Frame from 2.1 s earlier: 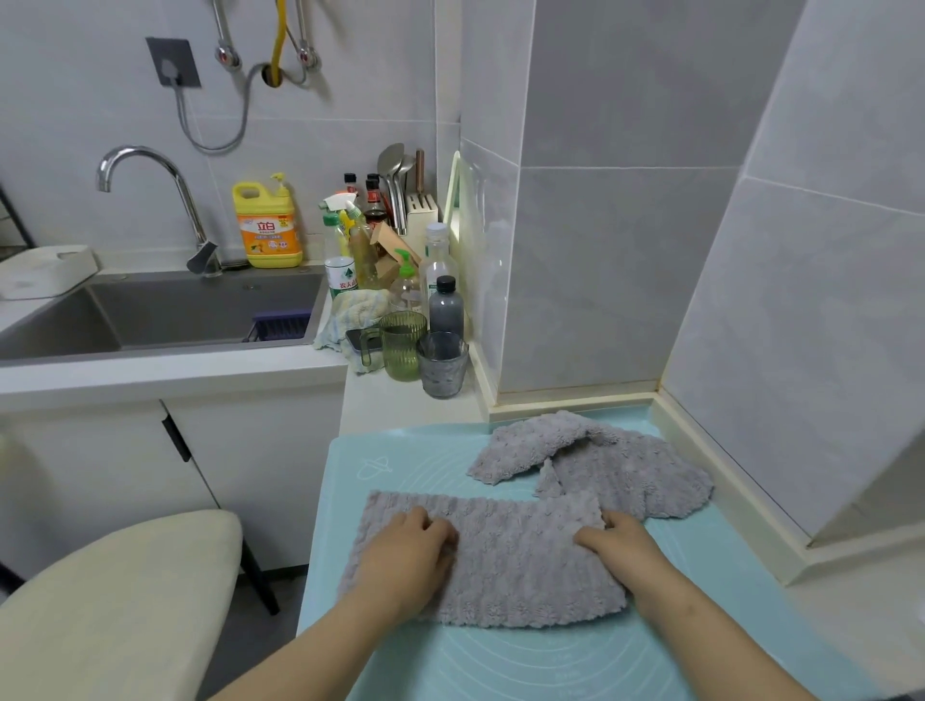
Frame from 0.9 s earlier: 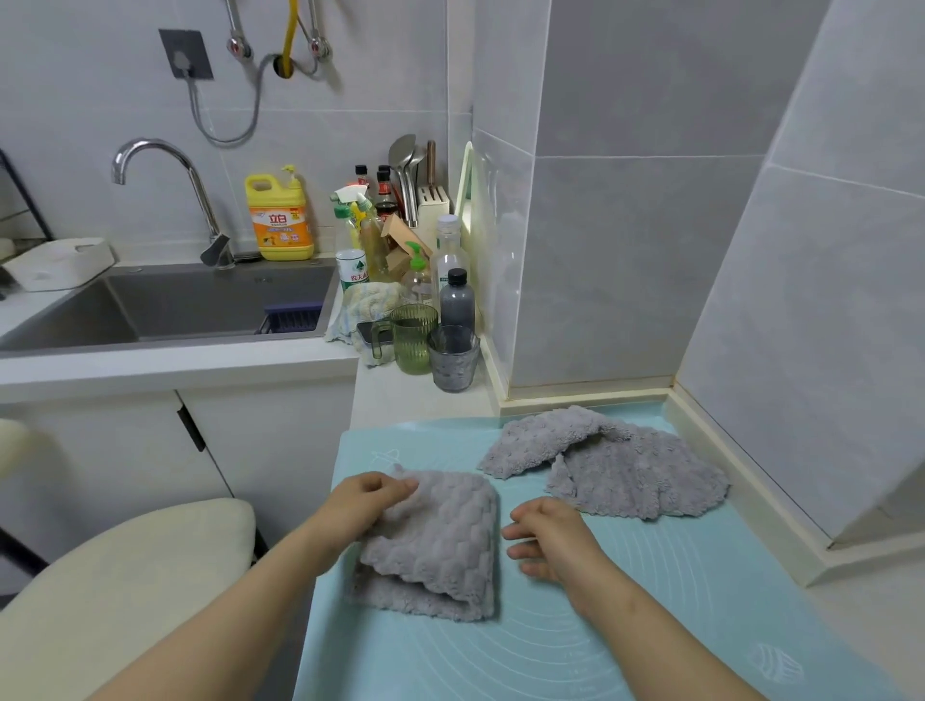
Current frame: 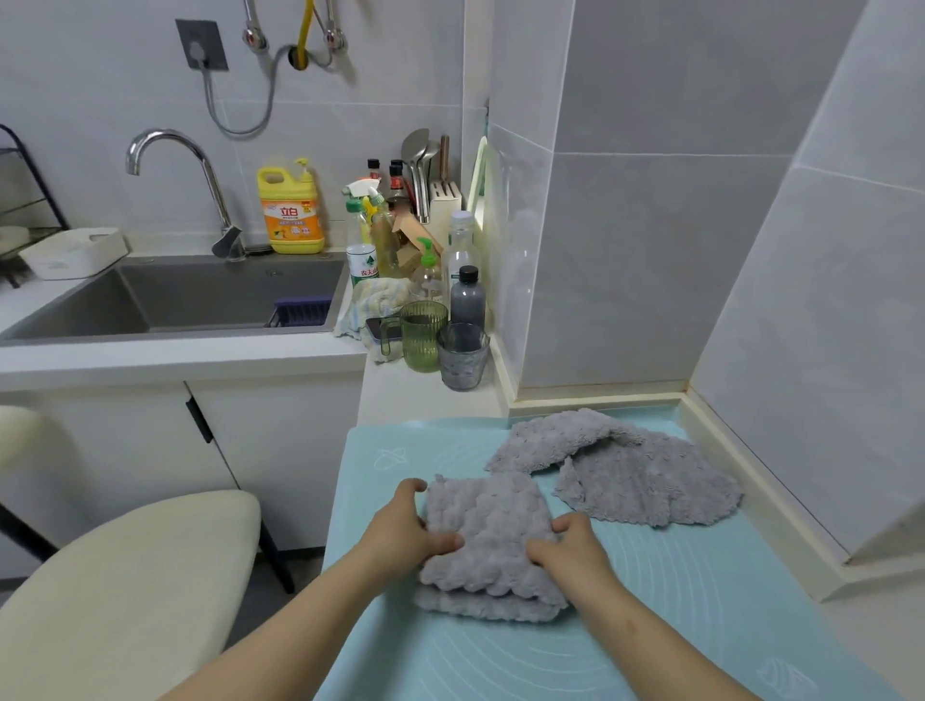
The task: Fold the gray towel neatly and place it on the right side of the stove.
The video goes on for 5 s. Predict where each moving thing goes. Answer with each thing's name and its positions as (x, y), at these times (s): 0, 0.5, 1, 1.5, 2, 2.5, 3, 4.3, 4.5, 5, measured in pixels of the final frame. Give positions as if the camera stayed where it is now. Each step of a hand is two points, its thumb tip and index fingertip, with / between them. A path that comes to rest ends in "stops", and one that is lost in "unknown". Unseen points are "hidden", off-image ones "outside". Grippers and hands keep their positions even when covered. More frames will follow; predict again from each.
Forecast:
gray towel: (491, 546) (503, 559) (504, 564) (510, 608) outside hidden hidden hidden hidden hidden
left hand: (461, 535)/(427, 483) (509, 550)/(487, 496) (491, 551)/(475, 499) (495, 582)/(468, 579) (514, 695)/(516, 634) unknown
right hand: (523, 546)/(541, 526) (509, 530)/(514, 488) (520, 547)/(532, 501) (516, 571)/(538, 573) outside/(651, 672) unknown

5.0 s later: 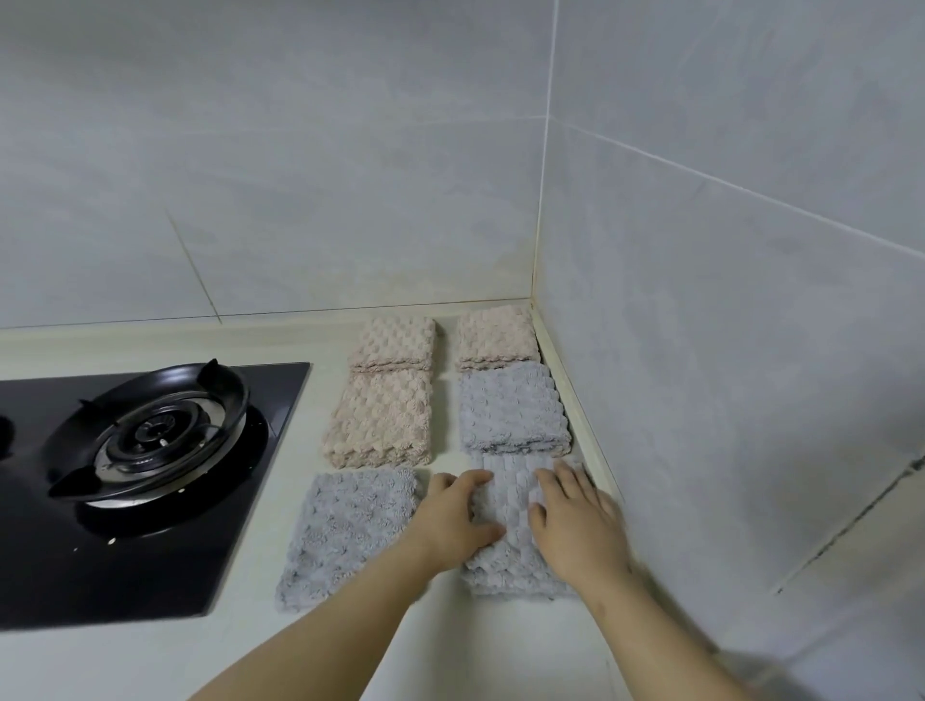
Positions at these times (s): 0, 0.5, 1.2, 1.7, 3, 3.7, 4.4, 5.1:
gray towel: (517, 526) (510, 526) (458, 486) hidden hidden hidden hidden hidden
left hand: (504, 522)/(491, 465) (517, 563)/(487, 474) (83, 554)/(104, 534) outside outside outside outside unknown
right hand: (535, 496)/(536, 472) (540, 504)/(534, 460) (177, 523)/(172, 512) outside outside outside outside outside

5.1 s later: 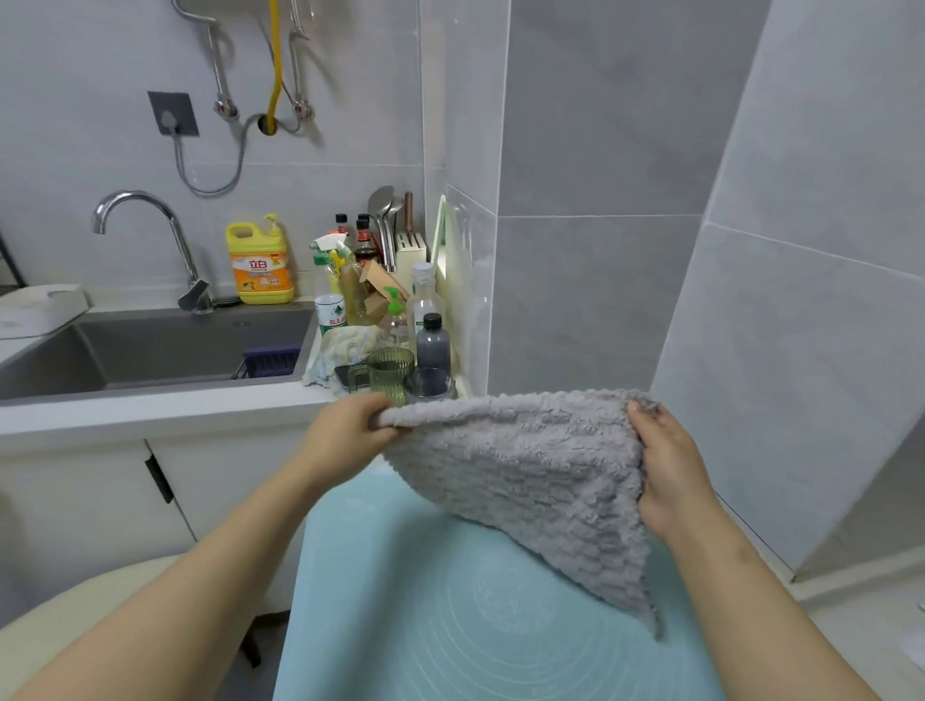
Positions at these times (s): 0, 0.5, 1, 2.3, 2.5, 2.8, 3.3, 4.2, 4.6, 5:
gray towel: (542, 477) (478, 460) (495, 460) (489, 574) (490, 578) (487, 578) (495, 577) (455, 564) (431, 555) (428, 563)
left hand: (398, 425)/(395, 429) (374, 347)/(378, 340) (383, 436)/(388, 427) (392, 507)/(385, 521) (386, 503)/(385, 515) (377, 509)/(379, 518) (428, 581)/(434, 559) (456, 479)/(477, 516) (407, 524)/(391, 461) (391, 544)/(395, 518)
right hand: (620, 400)/(605, 396) (594, 339)/(590, 353) (605, 424)/(595, 430) (585, 519)/(600, 533) (585, 524)/(595, 546) (581, 509)/(586, 544) (560, 559)/(599, 554) (477, 525)/(470, 517) (500, 536)/(489, 519) (454, 543)/(451, 502)

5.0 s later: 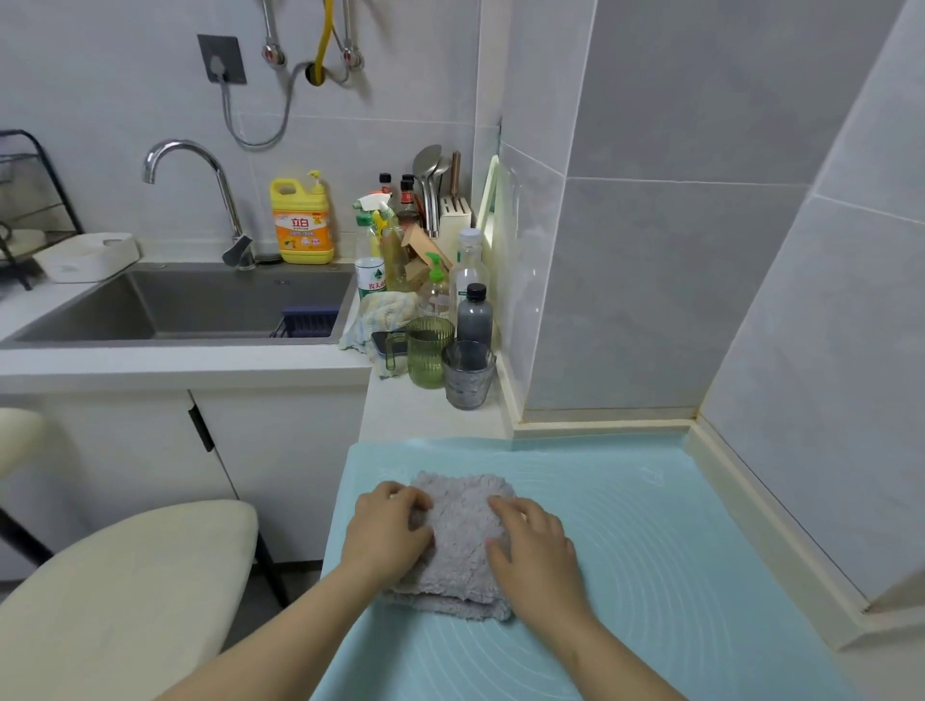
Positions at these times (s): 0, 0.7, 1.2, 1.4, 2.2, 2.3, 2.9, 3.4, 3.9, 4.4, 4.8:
gray towel: (460, 543) (455, 551) (467, 544) (465, 558) outside outside hidden hidden hidden hidden hidden
left hand: (423, 520)/(428, 493) (440, 541)/(433, 534) (441, 536)/(387, 490) (437, 536)/(401, 500) outside outside unknown
right hand: (491, 528)/(489, 484) (456, 547)/(468, 501) (467, 558)/(522, 519) (475, 578)/(488, 571) outside unknown

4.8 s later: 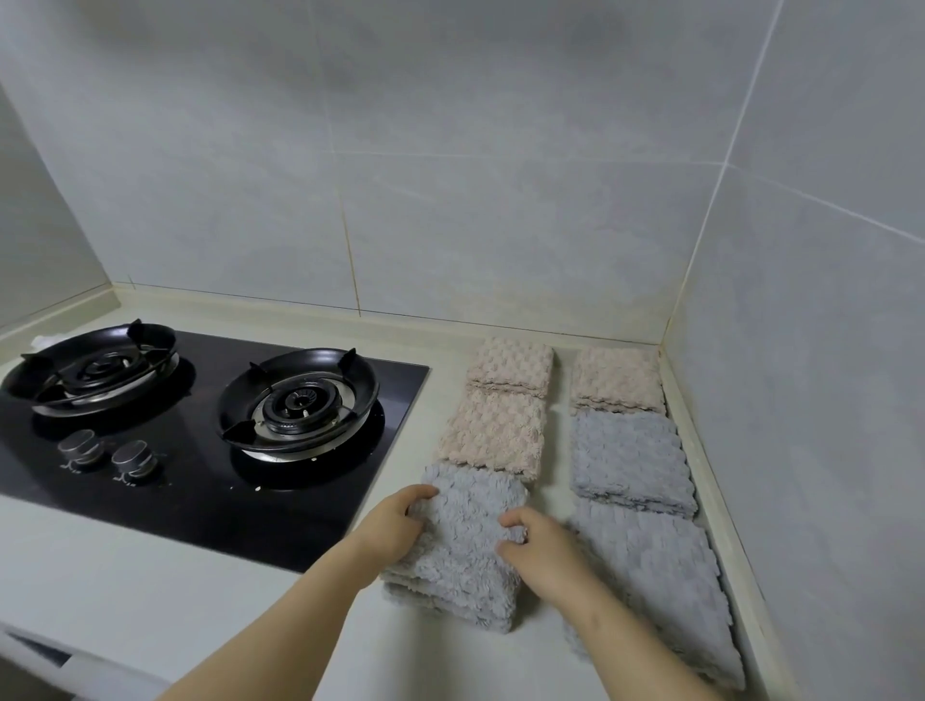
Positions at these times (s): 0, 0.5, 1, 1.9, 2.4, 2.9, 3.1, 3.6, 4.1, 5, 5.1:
gray towel: (465, 535) (467, 550) stops
folded pink towel: (512, 367) (512, 367) (512, 367) (515, 366) (538, 370) stops
folded pink towel: (494, 431) (494, 431) (494, 431) (494, 431) (494, 431) (494, 431) (495, 436) (525, 432) stops
left hand: (411, 518)/(437, 488) (452, 531)/(446, 491) (447, 440)/(449, 435) (489, 357)/(476, 348) (519, 365)/(497, 353) (477, 383)/(457, 369) (472, 409)/(447, 398) (490, 414)/(488, 418) (510, 411)/(506, 407) (456, 510)/(436, 492) (454, 517)/(436, 499)
right hand: (499, 539)/(492, 514) (491, 541)/(500, 497) (522, 455)/(519, 440) (613, 394)/(613, 381) (605, 380)/(617, 362) (607, 410)/(611, 392) (612, 434)/(615, 413) (616, 448)/(617, 425) (615, 450)/(614, 427) (620, 510)/(623, 481) (620, 511)/(624, 482)

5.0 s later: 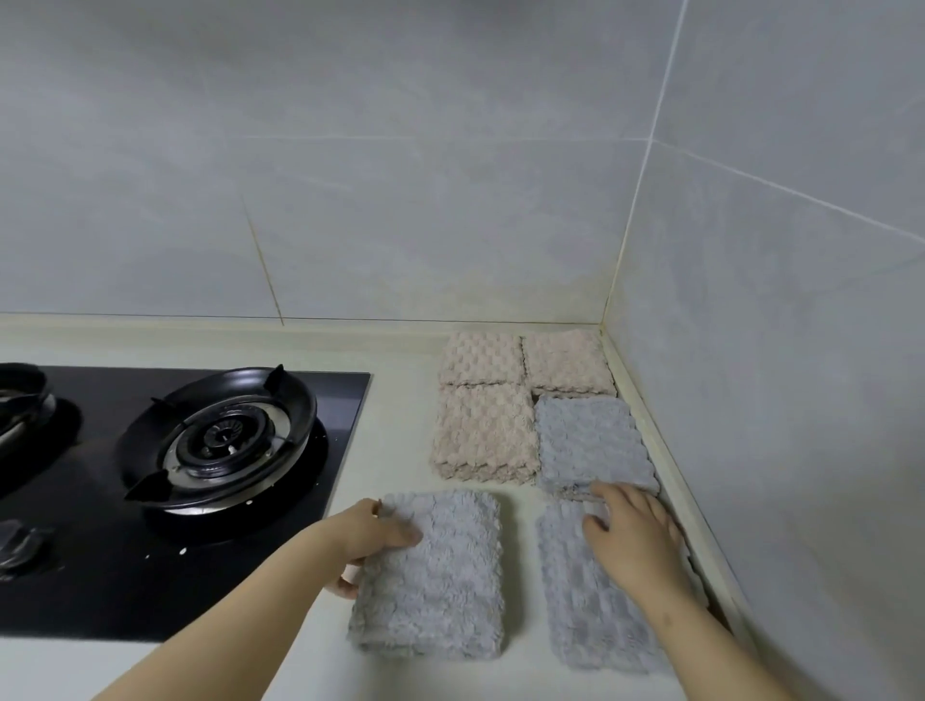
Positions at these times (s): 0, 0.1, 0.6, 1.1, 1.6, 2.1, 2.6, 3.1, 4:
gray towel: (600, 595) (600, 595) (600, 595) (600, 595) (600, 561) (599, 534) (608, 540) (610, 525) (602, 538)
gray towel: (434, 568) (435, 569) (474, 543) (487, 538) (486, 538) (488, 539) (486, 538) (492, 524) (499, 544)
folded gray towel: (426, 649) (428, 651) (472, 621) (488, 616) (491, 615) (499, 614) hidden hidden hidden
left hand: (423, 536)/(397, 517) (421, 544)/(399, 524) (459, 521)/(423, 497) (486, 507)/(483, 467) (488, 513)/(487, 482) (527, 522)/(504, 478) (556, 557)/(538, 481) (539, 596)/(535, 488) (537, 483)/(530, 443)
right hand: (591, 506)/(589, 474) (591, 508)/(589, 475) (599, 517)/(595, 481) (587, 569)/(587, 563) (584, 684)/(566, 566) (567, 595)/(557, 514) (556, 610)/(546, 508) (568, 596)/(550, 519) (568, 472)/(547, 432)

